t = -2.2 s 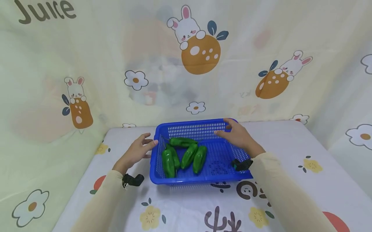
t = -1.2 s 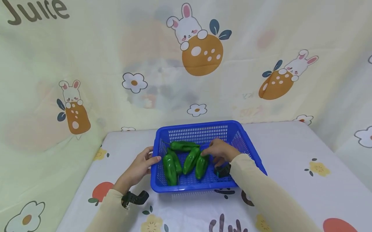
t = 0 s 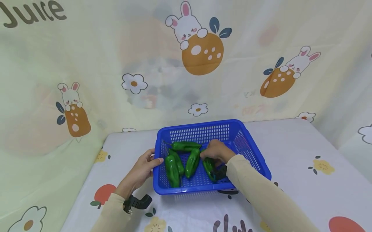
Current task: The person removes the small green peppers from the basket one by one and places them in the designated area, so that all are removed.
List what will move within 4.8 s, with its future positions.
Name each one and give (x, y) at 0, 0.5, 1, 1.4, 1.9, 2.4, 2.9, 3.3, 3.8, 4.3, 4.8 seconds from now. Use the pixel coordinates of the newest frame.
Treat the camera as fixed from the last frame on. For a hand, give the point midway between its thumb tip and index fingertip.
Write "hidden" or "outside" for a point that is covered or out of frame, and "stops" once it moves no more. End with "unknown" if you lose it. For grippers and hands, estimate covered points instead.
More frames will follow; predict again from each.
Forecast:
small green pepper: (209, 168) (209, 163) (213, 157) (222, 151) (228, 148) (236, 142) (244, 139) (250, 137) (257, 137) (260, 138) (264, 143)
right hand: (210, 156) (211, 152) (214, 146) (221, 141) (228, 135) (235, 130) (243, 127) (249, 125) (257, 124) (261, 127) (264, 131)

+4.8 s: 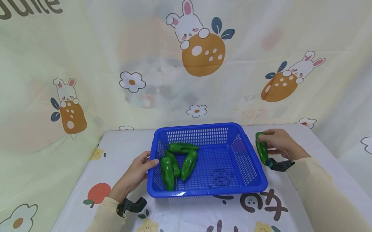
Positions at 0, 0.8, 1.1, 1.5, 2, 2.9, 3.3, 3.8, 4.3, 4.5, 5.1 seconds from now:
small green pepper: (262, 148) (262, 155) stops
right hand: (263, 136) (263, 143) (262, 145) (262, 146) (262, 146) (263, 137) (259, 129) (233, 127) (211, 138) (207, 142) (199, 153)

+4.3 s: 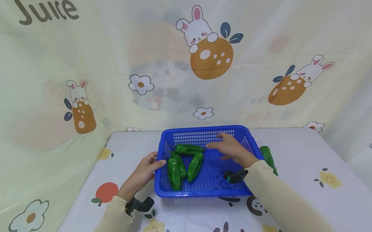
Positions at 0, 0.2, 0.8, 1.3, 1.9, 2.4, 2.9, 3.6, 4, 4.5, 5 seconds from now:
small green pepper: (195, 166) (195, 166) (195, 166) (195, 169) (198, 170) (200, 171) (201, 168) (205, 164) (209, 161) (214, 158) (221, 156)
right hand: (217, 140) (213, 145) (205, 155) (203, 157) (202, 160) (202, 159) (203, 156) (206, 151) (210, 149) (215, 146) (221, 143)

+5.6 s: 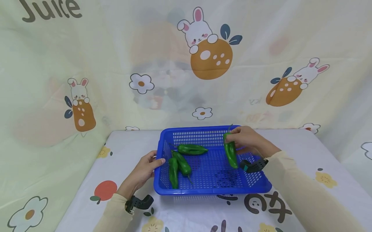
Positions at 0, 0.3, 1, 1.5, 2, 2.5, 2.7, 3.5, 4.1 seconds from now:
small green pepper: (230, 151) (236, 150) (243, 150) (251, 149) (258, 149) (265, 147) (268, 149) (274, 154) (276, 156)
right hand: (231, 138) (236, 138) (244, 137) (251, 136) (258, 135) (266, 134) (269, 136) (276, 141) (278, 144)

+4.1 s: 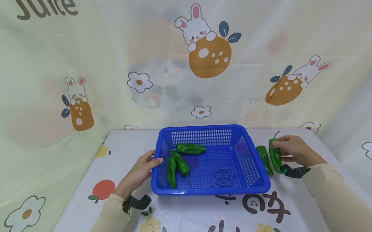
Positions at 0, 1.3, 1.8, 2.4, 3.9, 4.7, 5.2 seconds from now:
right hand: (277, 143) (278, 148) (277, 149) (278, 149) (256, 125) (220, 133) (205, 141)

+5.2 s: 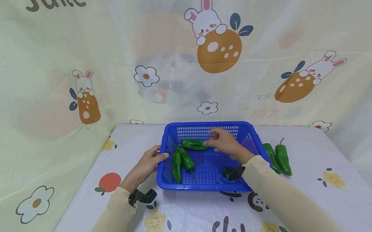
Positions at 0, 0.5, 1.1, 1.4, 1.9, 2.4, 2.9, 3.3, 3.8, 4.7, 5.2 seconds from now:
small green pepper: (186, 159) (186, 159) (186, 159) (186, 159) (187, 159) (192, 156) (196, 151) (201, 148) (209, 147) (223, 144) (232, 144)
right hand: (211, 138) (199, 146) (192, 152) (190, 154) (193, 156) (198, 153) (202, 149) (207, 146) (214, 145) (228, 142) (237, 142)

